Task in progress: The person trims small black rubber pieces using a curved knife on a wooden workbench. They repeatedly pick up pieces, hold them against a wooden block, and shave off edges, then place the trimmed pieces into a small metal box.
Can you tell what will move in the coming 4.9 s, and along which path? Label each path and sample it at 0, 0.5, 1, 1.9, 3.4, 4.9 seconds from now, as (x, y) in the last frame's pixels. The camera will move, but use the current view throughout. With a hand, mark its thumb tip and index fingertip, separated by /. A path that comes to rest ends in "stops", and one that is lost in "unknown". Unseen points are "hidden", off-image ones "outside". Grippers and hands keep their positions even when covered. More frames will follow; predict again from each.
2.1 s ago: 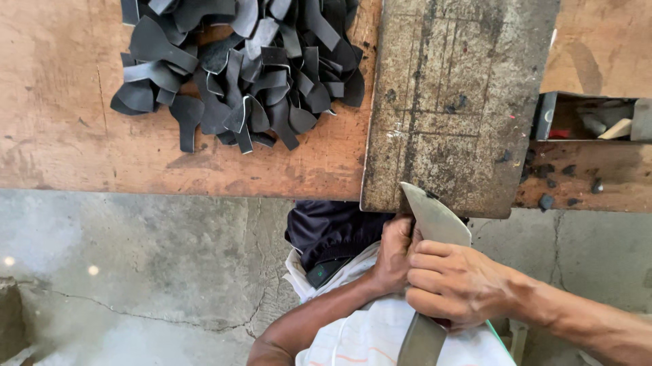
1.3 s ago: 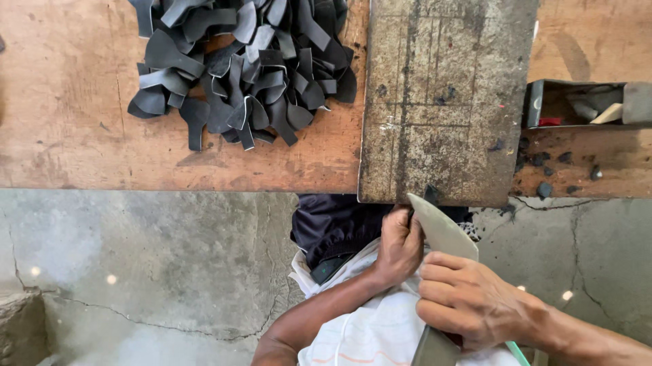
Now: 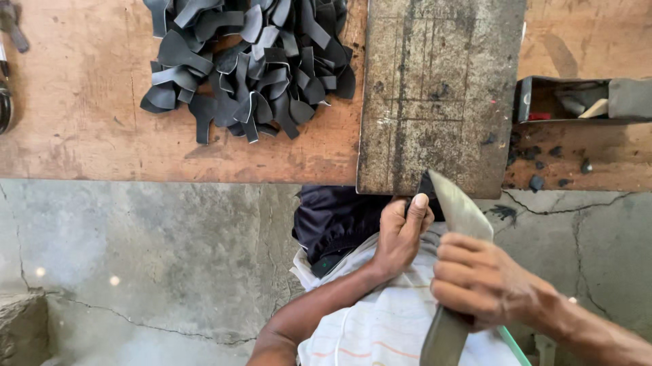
curved steel knife: (464, 249) (445, 257) (446, 239) (436, 247) (441, 245) (447, 248)
small black rubber piece: (423, 195) (414, 190) (416, 204) (415, 201) (411, 196) (406, 212)
left hand: (423, 200)/(423, 228) (417, 197)/(424, 219) (425, 204)/(424, 232) (422, 211)/(427, 231) (410, 208)/(420, 221) (420, 208)/(420, 230)
right hand: (435, 300)/(442, 286) (437, 315)/(434, 292) (443, 304)/(433, 276) (435, 313)/(422, 284) (434, 302)/(426, 281) (450, 313)/(438, 287)

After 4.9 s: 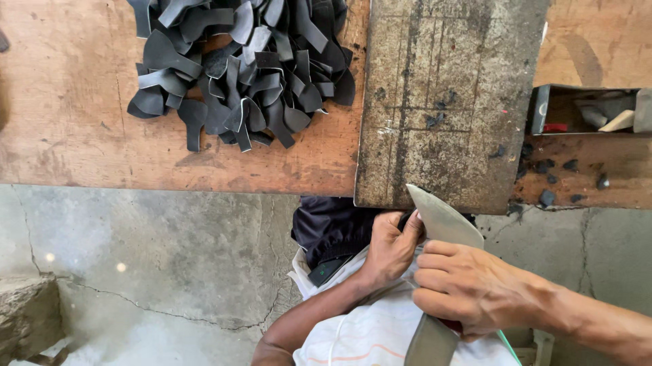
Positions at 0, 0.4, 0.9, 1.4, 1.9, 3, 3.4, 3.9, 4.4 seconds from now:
curved steel knife: (448, 259) (437, 203) (473, 199) (468, 198) (468, 200) (610, 314) (514, 239) (451, 274) (439, 273)
small black rubber piece: (407, 217) (399, 230) (402, 157) (403, 159) (419, 146) (532, 283) (443, 229) (413, 198) (403, 193)
left hand: (422, 213)/(422, 235) (417, 236)/(421, 242) (408, 170)/(404, 126) (402, 171)/(402, 133) (391, 172)/(418, 166) (524, 274)/(541, 260) (436, 225)/(441, 242) (414, 202)/(426, 218) (406, 196)/(417, 212)
right hand: (448, 326)/(437, 301) (431, 265)/(423, 236) (422, 233)/(435, 222) (411, 233)/(424, 221) (412, 231)/(423, 220) (548, 264)/(580, 260) (465, 285)/(484, 270) (418, 318)/(423, 299) (414, 314)/(396, 287)

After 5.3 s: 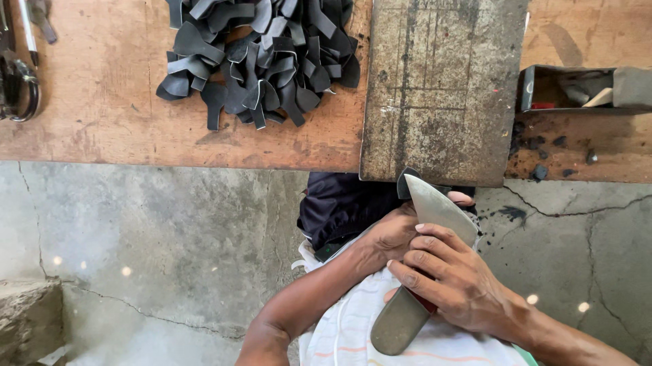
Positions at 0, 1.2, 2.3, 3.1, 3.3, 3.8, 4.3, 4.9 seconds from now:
curved steel knife: (433, 247) (448, 248) (447, 248) (457, 251) (456, 251) (448, 251) (437, 239) (455, 251)
small black rubber piece: (406, 184) (408, 180) (411, 187) (424, 192) (424, 194) (419, 198) (420, 195) (410, 192)
left hand: (440, 213)/(463, 203) (407, 187)/(415, 200) (417, 187)/(430, 198) (433, 195)/(439, 215) (433, 200)/(437, 221) (428, 203)/(434, 222) (420, 211)/(430, 217) (418, 198)/(424, 219)
right hand: (400, 293)/(389, 265) (429, 287)/(415, 261) (414, 279)/(433, 272) (430, 290)/(442, 280) (431, 294)/(442, 282) (432, 293)/(435, 280) (426, 287)/(423, 270) (434, 293)/(442, 280)

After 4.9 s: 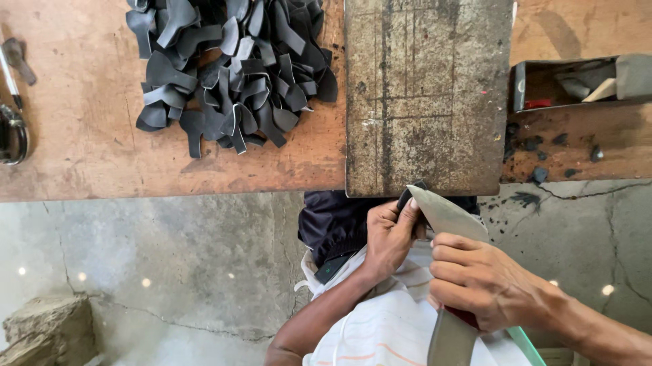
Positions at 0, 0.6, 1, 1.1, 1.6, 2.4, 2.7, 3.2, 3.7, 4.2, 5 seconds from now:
curved steel knife: (455, 259) (432, 247) (428, 187) (457, 187) (467, 200) (545, 204) (505, 208) (477, 228) (446, 249) stops
small black rubber piece: (409, 195) (416, 207) (407, 214) (422, 211) (421, 229) (440, 180) (405, 179) (409, 177) (393, 185) (395, 187) (401, 189)
left hand: (416, 202)/(424, 223) (424, 216)/(429, 226) (419, 217)/(419, 230) (418, 213)/(425, 235) (417, 225)/(425, 228) (444, 193)/(444, 165) (413, 180)/(405, 173) (406, 173)/(400, 165) (400, 210)/(397, 224) (411, 190)/(421, 212) (420, 197)/(427, 206)
right hand: (436, 304)/(442, 291) (434, 299)/(428, 281) (419, 232)/(416, 216) (435, 231)/(439, 215) (432, 229)/(445, 224) (498, 224)/(512, 231) (465, 234)/(480, 235) (446, 269)/(457, 260) (432, 296)/(427, 282) (428, 297)/(423, 282) (438, 302)/(433, 284)

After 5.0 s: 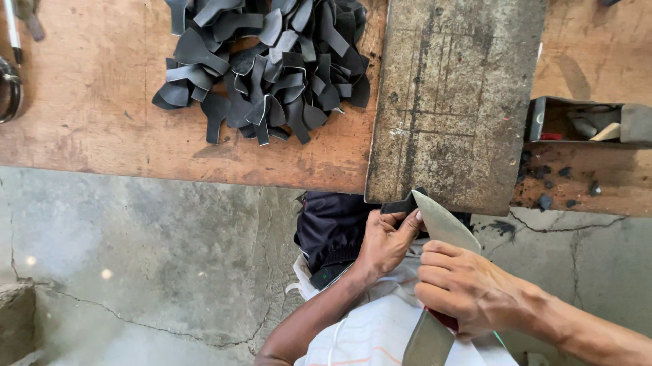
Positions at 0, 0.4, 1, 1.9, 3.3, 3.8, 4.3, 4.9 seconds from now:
curved steel knife: (445, 266) (425, 253) (446, 271) (430, 230) (446, 274) (420, 254) (492, 210) (477, 212)
small black rubber piece: (405, 203) (396, 212) (399, 210) (398, 219) (404, 214) (394, 223) (409, 218) (407, 197)
left hand: (422, 213)/(426, 222) (414, 221)/(422, 229) (415, 212)/(421, 236) (425, 228)/(423, 244) (420, 221)/(420, 248) (422, 250)/(421, 247) (417, 224)/(431, 244) (413, 213)/(410, 228)
right hand: (435, 317)/(435, 298) (425, 303)/(421, 283) (435, 328)/(434, 307) (417, 277)/(414, 260) (442, 340)/(434, 310) (414, 304)/(408, 285) (449, 247)/(465, 236) (438, 237)/(453, 233)

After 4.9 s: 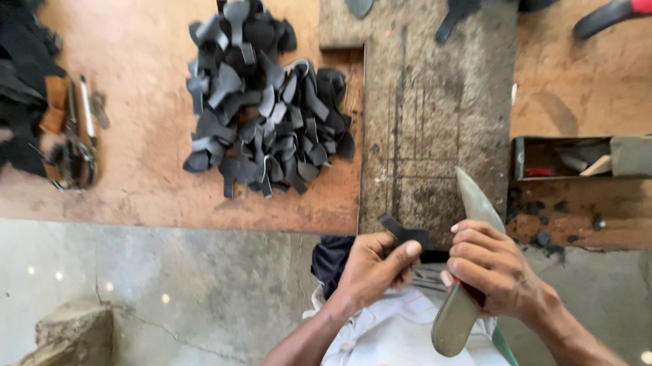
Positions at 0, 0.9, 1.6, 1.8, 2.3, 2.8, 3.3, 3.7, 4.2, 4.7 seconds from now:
curved steel knife: (476, 247) (512, 238) (529, 247) (544, 248) (624, 250) outside (612, 262) (569, 225) (540, 208) (569, 218)
small open metal box: (585, 158) (585, 158) (585, 158) (585, 158) (585, 158) (620, 164) (570, 184) (571, 182) (575, 179) (569, 183)
left hand: (418, 247)/(417, 261) (435, 182)/(414, 131) (487, 216)/(509, 194) (493, 227)/(507, 213) (514, 199)/(512, 192) (565, 208)/(592, 145) (504, 213)/(532, 153) (503, 217)/(526, 153) stops
right hand: (439, 272)/(453, 269) (468, 279)/(486, 272) (484, 285)/(499, 284) (539, 292)/(541, 289) outside (646, 280)/outside (559, 283)/(563, 267) (526, 259)/(526, 232) (515, 254)/(506, 222) (525, 252)/(523, 227)

